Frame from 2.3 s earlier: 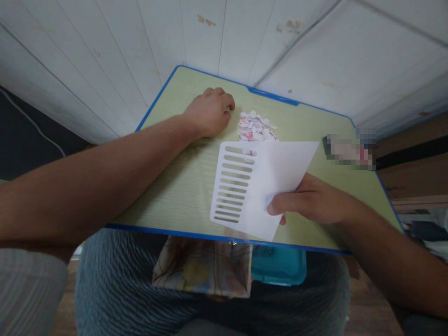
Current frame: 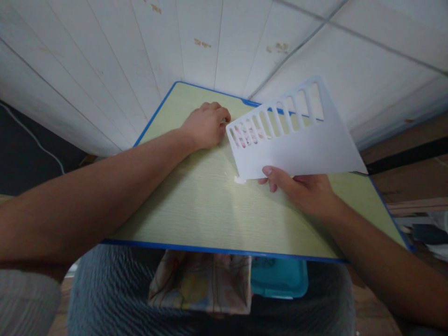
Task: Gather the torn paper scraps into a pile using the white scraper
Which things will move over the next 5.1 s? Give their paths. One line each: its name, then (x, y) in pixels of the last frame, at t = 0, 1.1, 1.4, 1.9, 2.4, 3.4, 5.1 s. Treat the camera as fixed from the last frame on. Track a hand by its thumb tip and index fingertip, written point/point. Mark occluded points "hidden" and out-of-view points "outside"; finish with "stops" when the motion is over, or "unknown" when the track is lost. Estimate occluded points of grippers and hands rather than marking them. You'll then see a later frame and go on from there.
white slotted plastic scraper: (294, 140) (306, 132) (302, 132) (301, 136) (299, 135) (300, 134) (296, 134)
right hand: (258, 168)/(277, 190) (269, 158)/(278, 180) (271, 159)/(280, 175) (271, 164)/(283, 179) (264, 163)/(276, 179) (263, 161)/(273, 178) (255, 166)/(273, 186)

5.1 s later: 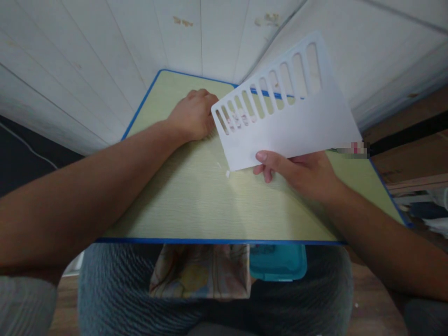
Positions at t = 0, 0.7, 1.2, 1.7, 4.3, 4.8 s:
white slotted plastic scraper: (287, 116) (260, 162) (262, 169) (309, 98) hidden (300, 117)
left hand: (222, 119)/(222, 117) (216, 114)/(221, 112) (212, 113)/(220, 111) unknown
right hand: (246, 154)/(267, 174) (264, 202)/(278, 204) (268, 214)/(280, 206) (276, 145)/(287, 155) unknown

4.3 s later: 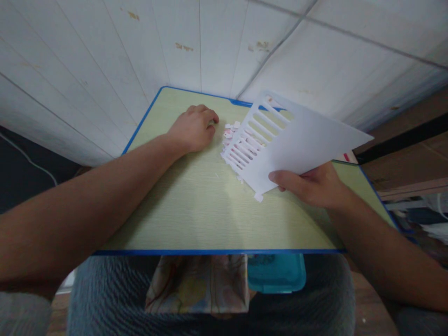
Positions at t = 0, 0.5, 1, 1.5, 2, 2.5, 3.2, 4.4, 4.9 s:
white slotted plastic scraper: hidden (290, 131) (281, 136) (288, 129) (282, 132) (284, 130) (295, 125) (283, 130) (287, 127)

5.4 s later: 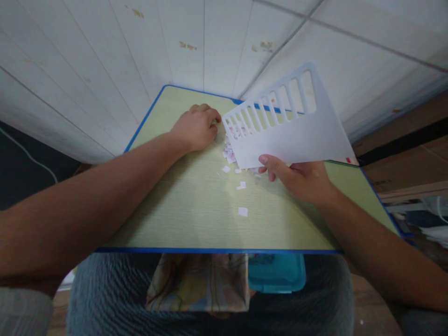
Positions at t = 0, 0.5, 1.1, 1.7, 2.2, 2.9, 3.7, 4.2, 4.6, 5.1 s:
white slotted plastic scraper: (290, 127) (280, 136) (277, 135) (279, 135) (285, 134) (268, 159) (243, 192) (257, 164) (241, 174) (248, 177)
square white paper scrap: (243, 212) (243, 212) (243, 212) (243, 212) (243, 212) (243, 212) (235, 242) (235, 241) (235, 242) (248, 244)
right hand: (256, 159)/(272, 179) (250, 164)/(258, 175) (251, 165)/(270, 181) (250, 172)/(270, 185) (257, 168)/(273, 180) (265, 186)/(273, 182) (252, 224)/(262, 220) (249, 209)/(265, 206) (235, 222)/(258, 226) (243, 215)/(254, 213)

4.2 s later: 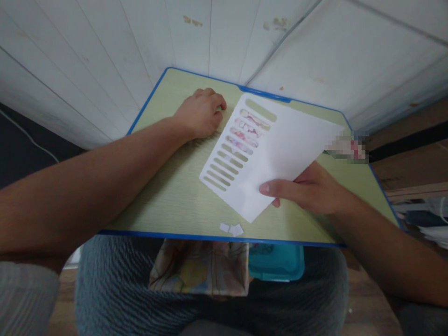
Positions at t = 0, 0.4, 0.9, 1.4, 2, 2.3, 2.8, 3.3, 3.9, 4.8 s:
white slotted plastic scraper: (262, 152) (246, 163) (253, 166) (260, 178) (260, 178) (260, 172) (258, 179) (261, 182) (262, 178) (272, 161)
square white paper scrap: (237, 230) (236, 230) (250, 233) (281, 235) (284, 240) (284, 240) hidden hidden hidden hidden
left hand: (220, 118)/(229, 114) (223, 115)/(228, 116) (225, 115)/(229, 115) (220, 118)/(229, 115) (220, 117)/(227, 114) (220, 116)/(226, 114) (216, 113)/(221, 109) stops
right hand: (253, 198)/(269, 197) (238, 210)/(261, 215) (246, 204)/(257, 203) (268, 210)/(269, 202) (274, 215)/(266, 191) (271, 209)/(273, 198) (276, 215)/(274, 204) (280, 214)/(278, 192) (283, 210)/(278, 200) (280, 193)/(281, 172)

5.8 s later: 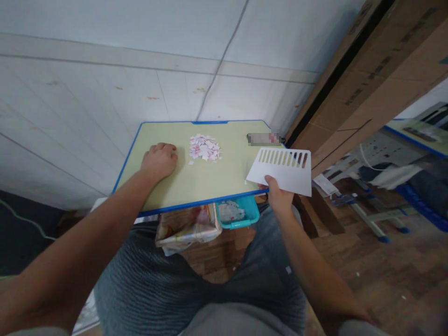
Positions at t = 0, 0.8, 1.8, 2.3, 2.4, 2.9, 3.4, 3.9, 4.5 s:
white slotted plastic scraper: (281, 169) (275, 172) (285, 170) (285, 171) (284, 171) (274, 159) (212, 129) (211, 139) (235, 128)
small white paper scrap: (288, 270) (288, 270) (259, 250) hidden hidden hidden hidden hidden hidden
left hand: (174, 154)/(175, 151) (171, 160)/(174, 157) (256, 253)/(259, 257) (234, 195)/(236, 197) (235, 197)/(237, 198) (210, 165)/(211, 166) (184, 134)/(186, 130) (186, 135)/(187, 131) (181, 137)/(186, 131)
right hand: (264, 175)/(267, 177) (262, 184)/(263, 188) (270, 180)/(270, 183) (272, 179)/(272, 181) (271, 178)/(272, 180) (258, 167)/(259, 177) (200, 145)/(209, 160) (200, 158)/(202, 165) (220, 145)/(227, 158)

